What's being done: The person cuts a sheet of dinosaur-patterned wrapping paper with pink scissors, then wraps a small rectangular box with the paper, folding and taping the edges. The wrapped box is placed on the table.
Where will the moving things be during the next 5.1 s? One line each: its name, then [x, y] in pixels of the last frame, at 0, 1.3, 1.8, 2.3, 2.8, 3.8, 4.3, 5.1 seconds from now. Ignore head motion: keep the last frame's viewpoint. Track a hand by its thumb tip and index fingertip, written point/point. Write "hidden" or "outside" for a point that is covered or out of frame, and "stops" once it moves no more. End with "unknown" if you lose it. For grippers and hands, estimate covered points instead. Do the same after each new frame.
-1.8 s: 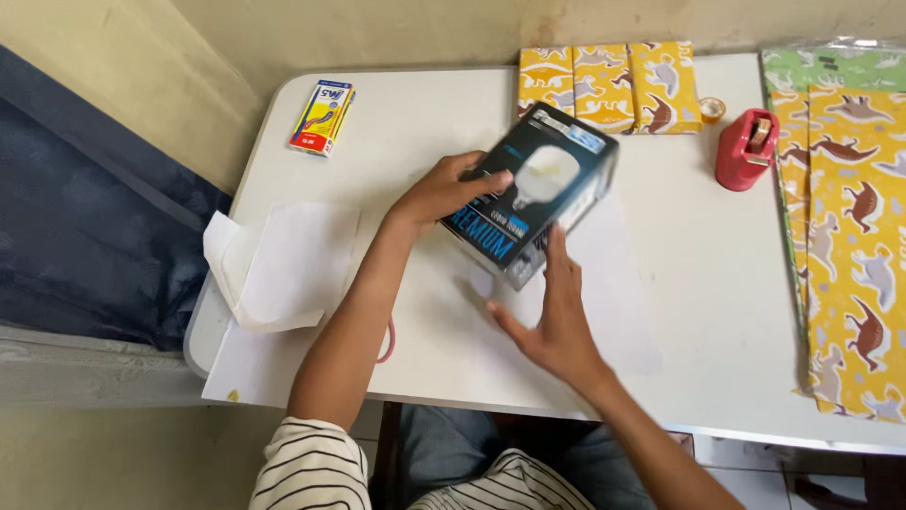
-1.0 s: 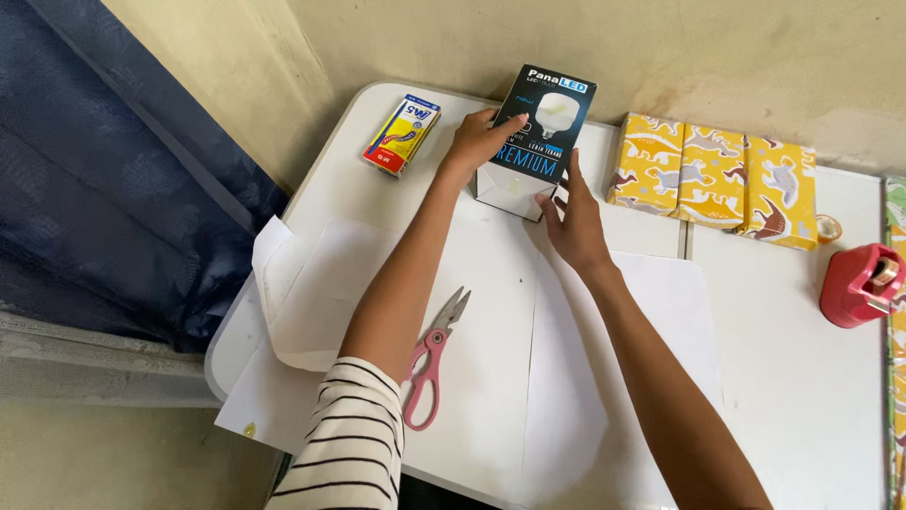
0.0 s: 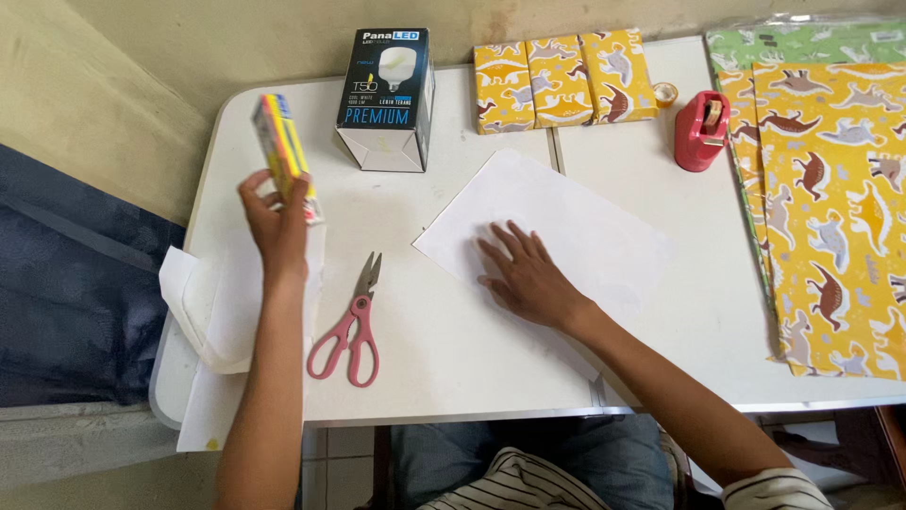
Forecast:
small yellow pen box: [285, 153] [544, 266] [537, 282] [533, 274] [534, 273] hidden hidden hidden
yellow dinosaur wrapping sheet with white back: [542, 244] [526, 251] [524, 266] [528, 270] [529, 268] [532, 274] [542, 278] [543, 278]
left hand: [305, 183]/[276, 177] [552, 287]/[524, 260] [505, 324]/[475, 292] [469, 248]/[427, 218] [459, 239]/[452, 234] [501, 278]/[505, 256] [536, 306]/[531, 280] [527, 295]/[523, 254]
right hand: [490, 289]/[486, 244] [572, 305]/[564, 261] [580, 315]/[563, 271] [541, 330]/[553, 262] [531, 332]/[553, 265] [550, 343]/[546, 278] [574, 322]/[575, 239] [541, 303]/[532, 263]

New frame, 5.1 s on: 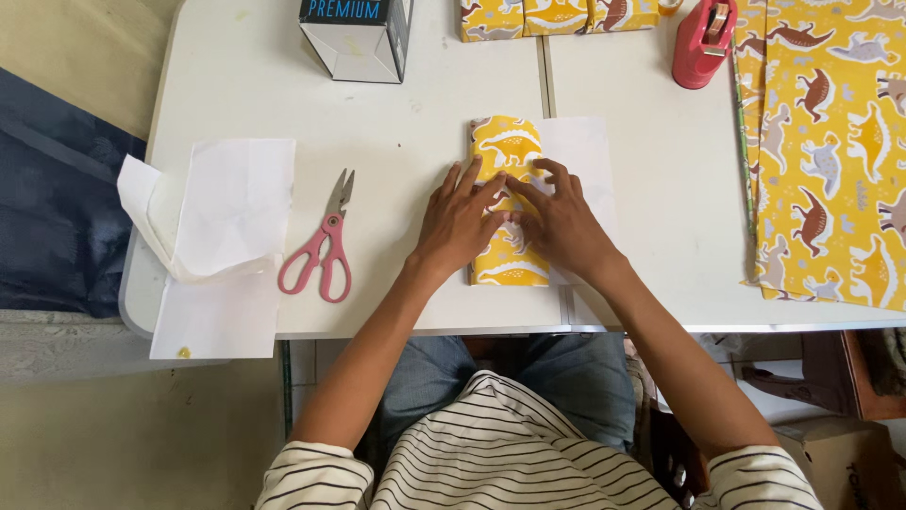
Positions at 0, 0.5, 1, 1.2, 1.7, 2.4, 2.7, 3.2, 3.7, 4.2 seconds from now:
yellow dinosaur wrapping sheet with white back: [525, 201] [525, 201] [526, 200] [526, 204] [521, 202] [518, 200] [519, 200] [518, 200] [518, 185] [501, 172]
left hand: [504, 216]/[502, 172] [490, 197]/[483, 167] [501, 197]/[478, 159] [507, 200]/[512, 158] [499, 201]/[485, 155] [513, 209]/[515, 170] [507, 205]/[513, 168] [491, 200]/[477, 192] [494, 193]/[490, 170] [477, 184]/[469, 170]
right hand: [518, 224]/[510, 181] [517, 222]/[511, 180] [517, 224]/[516, 182] [519, 224]/[521, 177] [508, 228]/[521, 189] [521, 221]/[525, 193] [524, 224]/[530, 188] [513, 220]/[520, 198] [517, 198]/[520, 180] [506, 206]/[517, 184]

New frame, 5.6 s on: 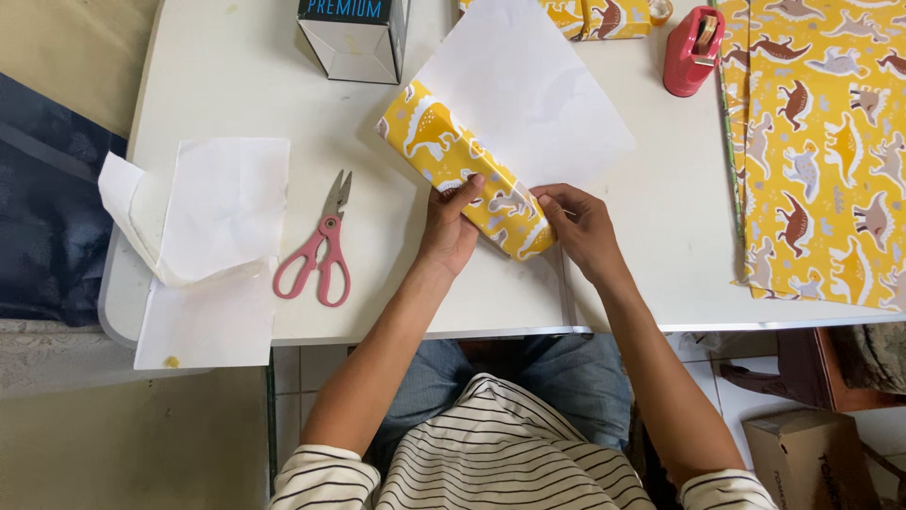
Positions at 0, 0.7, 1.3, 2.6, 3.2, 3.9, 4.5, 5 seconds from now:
yellow dinosaur wrapping sheet with white back: [498, 137] [490, 140] [490, 145] [473, 213] stops
left hand: [479, 182]/[470, 161] [479, 183]/[469, 165] [493, 193]/[485, 174] [463, 273]/[469, 200] [466, 264]/[464, 220] [463, 271]/[467, 219] [457, 270]/[478, 217] [462, 260]/[480, 217]
right hand: [544, 195]/[533, 195] [502, 196]/[511, 186] [509, 208]/[508, 186] [504, 224]/[494, 214] [493, 239]/[495, 211] [492, 280]/[497, 218] [512, 174]/[522, 130] [515, 178]/[513, 170]

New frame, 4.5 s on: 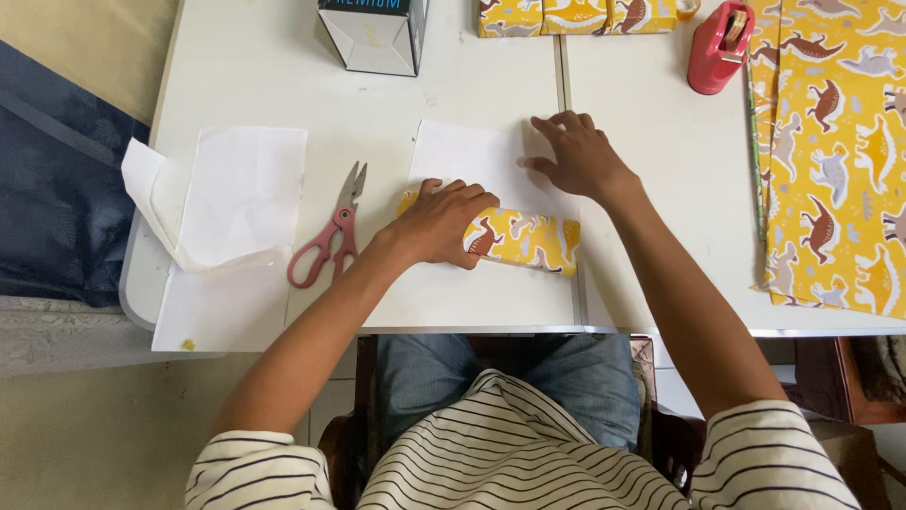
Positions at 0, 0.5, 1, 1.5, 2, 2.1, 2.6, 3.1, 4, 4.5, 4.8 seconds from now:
yellow dinosaur wrapping sheet with white back: [491, 210] [487, 207] [483, 216] [481, 224] [477, 226] [478, 223] [480, 189] [475, 189] [473, 185] [478, 184] [480, 207]
left hand: [469, 260]/[492, 208] [474, 249]/[493, 207] [471, 245]/[470, 229] [441, 271]/[456, 240] [455, 249]/[480, 227] [455, 246]/[479, 226] [471, 223]/[480, 195] [445, 221]/[443, 205] [454, 213]/[468, 165] [445, 219]/[470, 163] [447, 237]/[465, 198]
right hand: [527, 166]/[539, 122] [529, 168]/[528, 161] [517, 251]/[512, 245] [517, 272]/[493, 240] [517, 271]/[493, 242] [516, 258]/[496, 236] [513, 218]/[510, 201] [505, 213]/[506, 195] [502, 209]/[491, 170] [501, 207]/[487, 155] [509, 225]/[495, 192]

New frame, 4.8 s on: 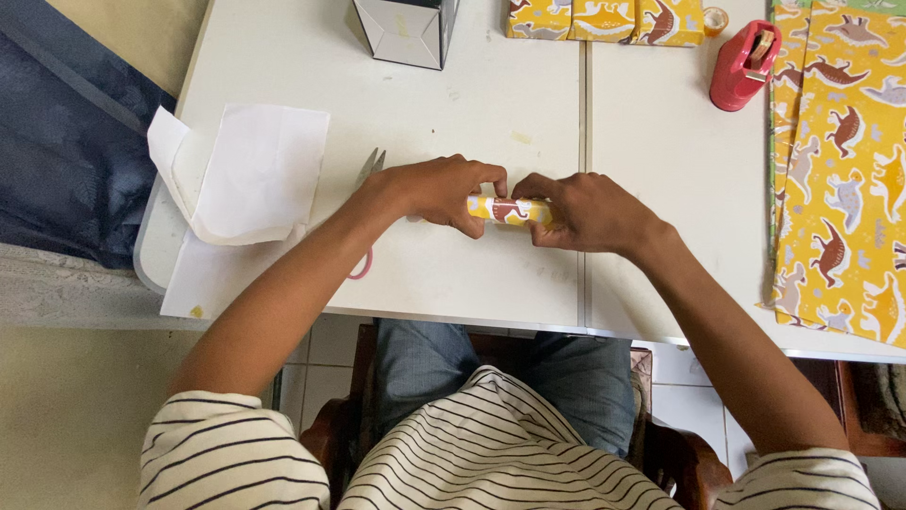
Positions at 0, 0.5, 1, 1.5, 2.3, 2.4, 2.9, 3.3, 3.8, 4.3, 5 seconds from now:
yellow dinosaur wrapping sheet with white back: [507, 210] [498, 200] [501, 211] [499, 212] [496, 204] [494, 204] [489, 200] [491, 198] [497, 199] [501, 204] [500, 209]
left hand: [471, 237]/[492, 200] [476, 203]/[493, 179] [481, 207]/[499, 183] [511, 246]/[506, 202] [521, 235]/[510, 187] [518, 235]/[506, 187] [515, 236]/[501, 183] [512, 236]/[498, 176] [510, 225]/[501, 179] [510, 235]/[511, 178] [507, 204]/[501, 183]
right hand: [535, 231]/[523, 196] [535, 204]/[528, 180] [532, 201]/[516, 189] [532, 201]/[514, 188] [548, 198]/[539, 185] [556, 199]/[548, 186] [555, 201]/[547, 191] [530, 236]/[531, 191] [534, 240]/[538, 207] [538, 237]/[531, 183] [527, 241]/[527, 196]

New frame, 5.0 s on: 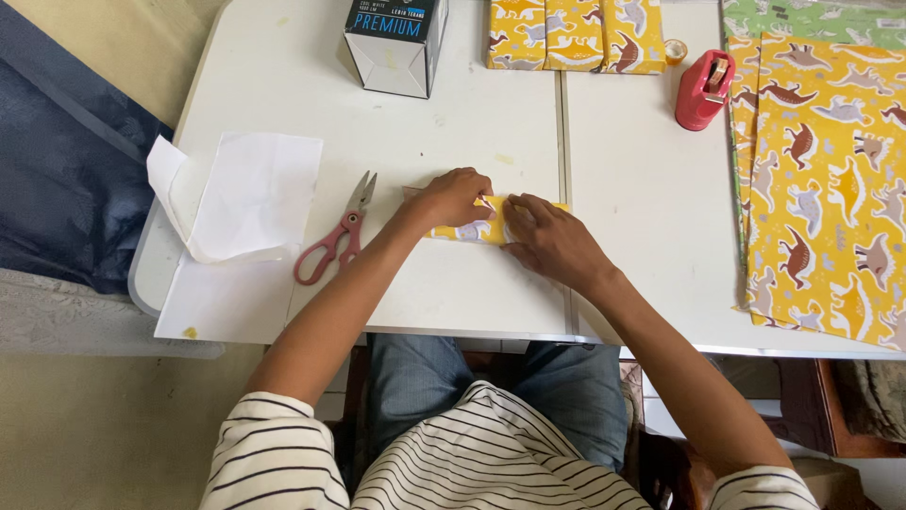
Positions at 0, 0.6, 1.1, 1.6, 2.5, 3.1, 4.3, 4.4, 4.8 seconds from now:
yellow dinosaur wrapping sheet with white back: [484, 220] [474, 240] [503, 187] [513, 178] [514, 198] [520, 197] [542, 135] [542, 140] [544, 155]
left hand: [490, 215]/[485, 196] [483, 223]/[481, 212] [490, 171]/[475, 130] [502, 166]/[487, 117] [500, 184]/[494, 132] [506, 186]/[503, 133] [523, 157]/[530, 129] [523, 155]/[528, 129] [531, 146]/[517, 92]
right hand: [509, 249]/[508, 206] [519, 257]/[502, 216] [555, 141]/[563, 120] [539, 140]/[541, 123] [532, 155]/[535, 131] [540, 145]/[535, 132] [562, 134]/[564, 125] [559, 138]/[564, 131] [568, 121]/[572, 104]

